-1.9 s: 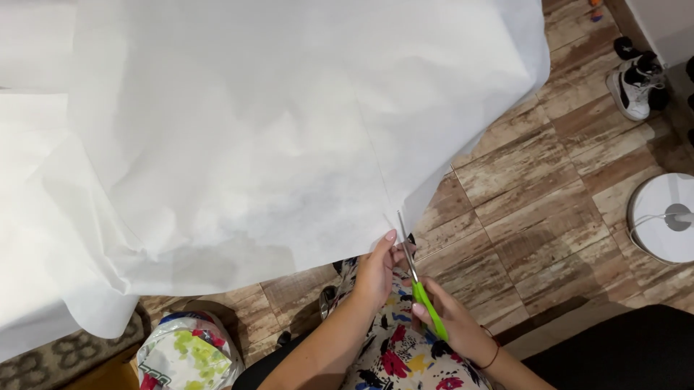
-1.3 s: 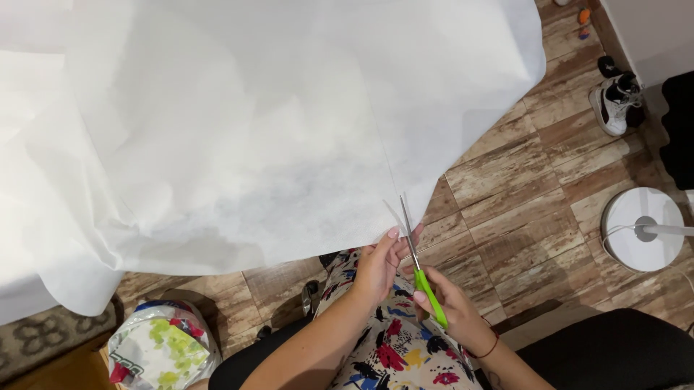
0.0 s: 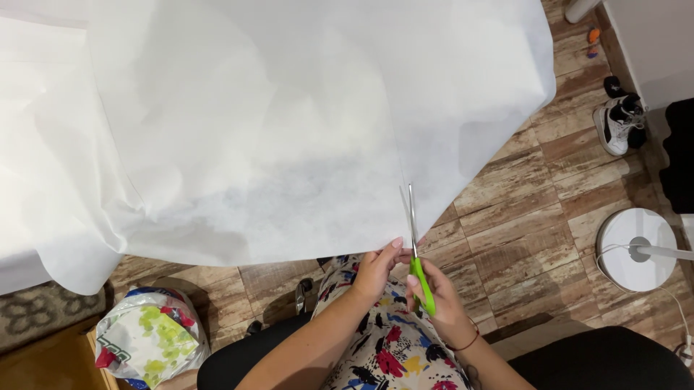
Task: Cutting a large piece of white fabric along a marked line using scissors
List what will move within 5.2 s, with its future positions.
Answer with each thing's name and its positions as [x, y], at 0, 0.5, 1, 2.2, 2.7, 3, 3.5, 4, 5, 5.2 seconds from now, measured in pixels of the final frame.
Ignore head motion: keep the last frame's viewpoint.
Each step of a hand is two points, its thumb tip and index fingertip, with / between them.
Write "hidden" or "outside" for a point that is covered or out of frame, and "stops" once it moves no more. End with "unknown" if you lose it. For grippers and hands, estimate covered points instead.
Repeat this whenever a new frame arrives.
green-handled scissors: [416, 258] [415, 253] [412, 244] [402, 207] [401, 207] [401, 194] [402, 181] [397, 165] [401, 140] [401, 131]
left hand: [401, 242]/[413, 249] [399, 248]/[410, 256] [393, 256]/[408, 267] [385, 262]/[399, 267] [384, 267]/[383, 287] [384, 270]/[392, 278] [385, 272]/[399, 271] [383, 272]/[398, 272] [385, 273]/[389, 267] [387, 274]/[388, 267]
right hand: [407, 279]/[401, 262] [405, 277]/[401, 270] [402, 267]/[397, 259] [394, 229]/[385, 223] [390, 229]/[390, 232] [391, 214]/[388, 217] [393, 200]/[393, 206] [390, 184]/[389, 190] [393, 159]/[396, 170] [394, 148]/[396, 161]

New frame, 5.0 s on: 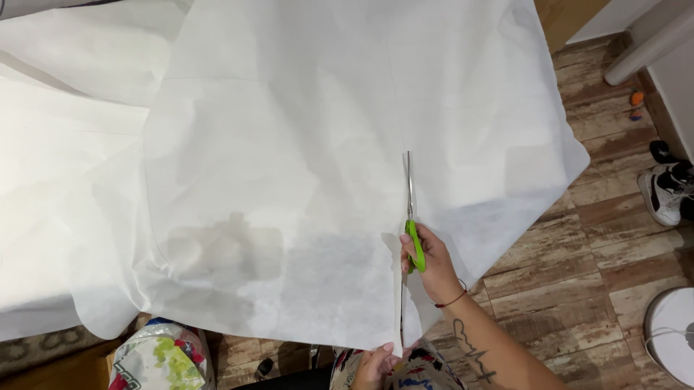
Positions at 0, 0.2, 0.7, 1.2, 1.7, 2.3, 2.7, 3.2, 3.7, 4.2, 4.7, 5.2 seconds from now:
green-handled scissors: [411, 217] [412, 207] [412, 202] [410, 201] [403, 209] [388, 195] [389, 187] [387, 179] [386, 167] [383, 149] [384, 144] [381, 139]
large white fabric sheet: [309, 165] [311, 166] [310, 167] [307, 163] [301, 149] [294, 138] stops
left hand: [391, 341]/[397, 333] [392, 343]/[396, 333] [397, 346]/[406, 339] [388, 341]/[392, 328] [375, 187]/[375, 159] [358, 189]/[349, 156] [357, 190]/[350, 157] [356, 192]/[353, 159] [357, 193]/[353, 159] [358, 193]/[354, 159] [358, 192]/[355, 158] [374, 246]/[389, 225]
right hand: [401, 235]/[404, 245] [403, 225]/[405, 236] [403, 218]/[406, 230] [400, 218]/[401, 224] [396, 223]/[393, 222] [378, 205]/[378, 210] [377, 196]/[378, 205] [375, 190]/[376, 199] [374, 175]/[377, 187] [373, 157]/[375, 170] [374, 152]/[376, 166] [372, 150]/[376, 163]

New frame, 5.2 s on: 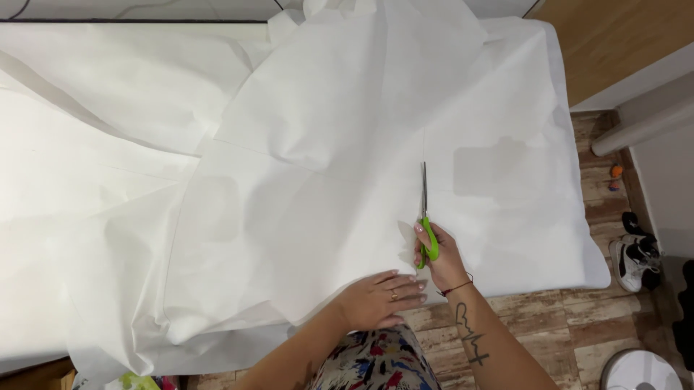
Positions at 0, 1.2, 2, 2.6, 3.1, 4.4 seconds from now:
green-handled scissors: [425, 217] [425, 190] [429, 177] [429, 172] [543, 219] [520, 111]
left hand: [404, 323]/[421, 302] [398, 329]/[414, 308] [397, 329]/[414, 311] [402, 330]/[417, 311] [360, 198]/[361, 164] [275, 132]/[255, 99]
right hand: [415, 226]/[417, 239] [414, 199]/[417, 214] [417, 183]/[418, 198] [417, 179]/[416, 191] [526, 243]/[539, 218] [494, 134]/[516, 109]

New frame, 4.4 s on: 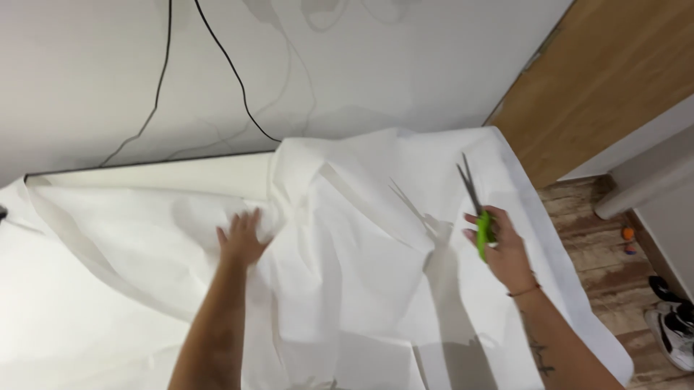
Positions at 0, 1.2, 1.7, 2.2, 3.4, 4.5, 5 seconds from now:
green-handled scissors: [479, 211] [491, 193] [477, 138] [476, 124] outside [406, 346] [407, 346]
large white fabric sheet: [331, 276] [339, 265] [344, 252] [340, 240] [324, 273] stops
left hand: [273, 236]/[256, 209] [263, 280]/[236, 242] [253, 210]/[229, 177] [250, 140]/[234, 119] [399, 366]/[392, 361] [364, 343]/[347, 310] [362, 343]/[345, 311]
right hand: [461, 232]/[476, 209] [496, 216]/[501, 193] [471, 156]/[483, 139] [466, 143]/[479, 129] outside [404, 369]/[397, 362] [405, 371]/[398, 358]

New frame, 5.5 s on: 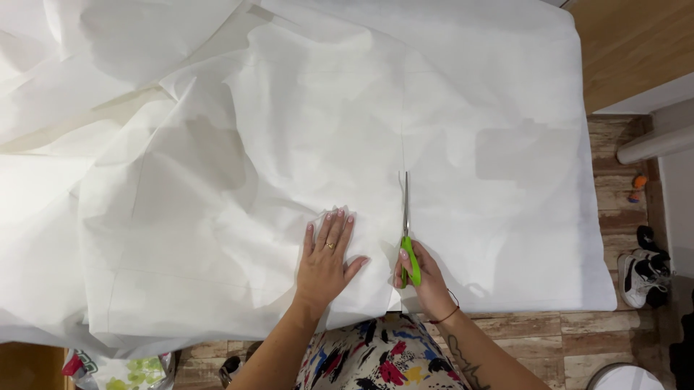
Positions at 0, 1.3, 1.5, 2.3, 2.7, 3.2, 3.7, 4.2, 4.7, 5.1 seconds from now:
green-handled scissors: [406, 234] [411, 211] [410, 210] [410, 186] [409, 185] [443, 243] [545, 223] [511, 134] [472, 144] [497, 68]
large white fabric sheet: [323, 171] [323, 171] [323, 171] [323, 171] [323, 171] [319, 169] [325, 182] [322, 188] [325, 188] [317, 170]
left hand: [368, 256]/[352, 217] [378, 290]/[365, 244] [378, 289]/[365, 245] [379, 289]/[366, 246] [379, 292]/[365, 247] [366, 311]/[357, 267] [293, 204]/[270, 167] [282, 142]/[279, 128] [206, 173]/[193, 142] [98, 61]/[104, 65]
right hand: [401, 250]/[396, 258] [406, 225]/[405, 238] [404, 226]/[404, 239] [401, 200]/[405, 216] [398, 200]/[401, 215] [441, 261]/[433, 248] [540, 249]/[558, 221] [506, 156]/[520, 130] [478, 169]/[482, 136] [496, 87]/[506, 69]

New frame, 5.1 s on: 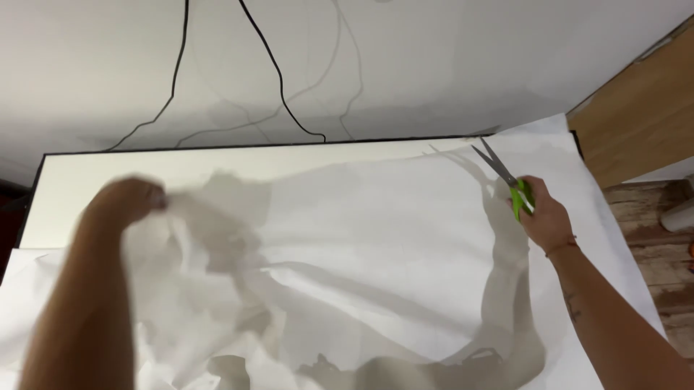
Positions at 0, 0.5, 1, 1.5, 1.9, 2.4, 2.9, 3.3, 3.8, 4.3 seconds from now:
green-handled scissors: [513, 184] [544, 174] [513, 259] [499, 294] outside outside outside outside outside outside
large white fabric sheet: [347, 276] [363, 263] [349, 273] [340, 278] [337, 272] stops
left hand: [161, 211]/[165, 211] [261, 169]/[244, 136] [264, 336]/[233, 295] [366, 337]/[351, 302] outside outside outside outside/[367, 353] stops
right hand: [515, 203]/[522, 184] [547, 200]/[553, 175] [520, 283]/[520, 255] [499, 324]/[501, 301] outside outside outside outside outside outside

